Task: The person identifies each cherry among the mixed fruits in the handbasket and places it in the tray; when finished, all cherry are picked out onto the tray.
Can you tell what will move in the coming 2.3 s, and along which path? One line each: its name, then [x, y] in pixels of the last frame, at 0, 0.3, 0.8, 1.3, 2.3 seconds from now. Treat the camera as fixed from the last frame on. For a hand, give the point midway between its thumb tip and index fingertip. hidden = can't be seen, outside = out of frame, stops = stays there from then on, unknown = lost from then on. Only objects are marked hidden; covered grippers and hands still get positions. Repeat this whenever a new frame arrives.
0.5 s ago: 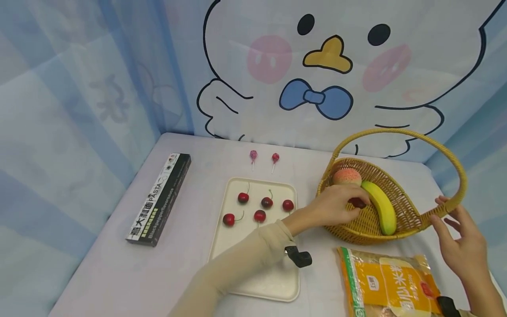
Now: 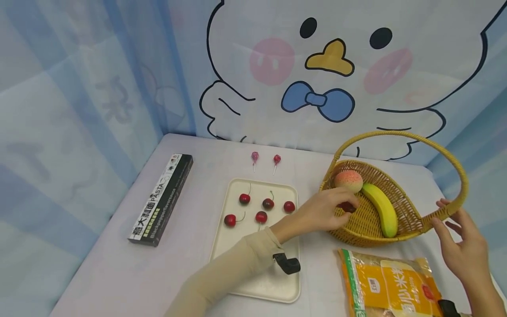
dark red cherry: [349, 207] [341, 207] [323, 208] [301, 213] [287, 234]
left hand: [354, 210] [345, 211] [327, 212] [307, 216] [292, 236]

